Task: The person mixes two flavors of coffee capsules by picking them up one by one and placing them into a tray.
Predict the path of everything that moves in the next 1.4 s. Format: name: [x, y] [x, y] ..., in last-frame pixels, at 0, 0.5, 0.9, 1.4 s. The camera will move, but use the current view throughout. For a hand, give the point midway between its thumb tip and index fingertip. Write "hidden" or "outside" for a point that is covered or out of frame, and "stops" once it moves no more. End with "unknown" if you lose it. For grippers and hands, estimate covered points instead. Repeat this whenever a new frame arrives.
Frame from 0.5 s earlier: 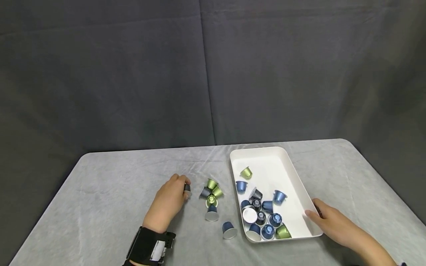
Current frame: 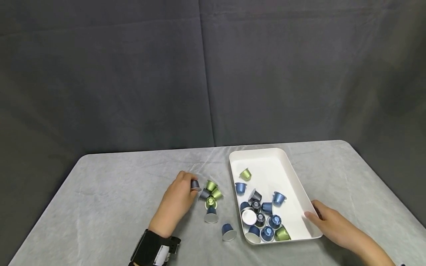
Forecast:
black coffee capsule: [195, 185] [203, 182] [210, 177] hidden
left hand: [199, 182] [207, 179] [215, 174] unknown

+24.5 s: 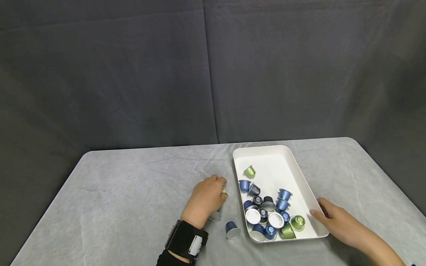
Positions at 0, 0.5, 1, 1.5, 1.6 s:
green coffee capsule: [224, 192] [223, 192] [225, 186] [233, 181] hidden
left hand: [226, 186] [225, 184] [227, 181] [236, 177] unknown

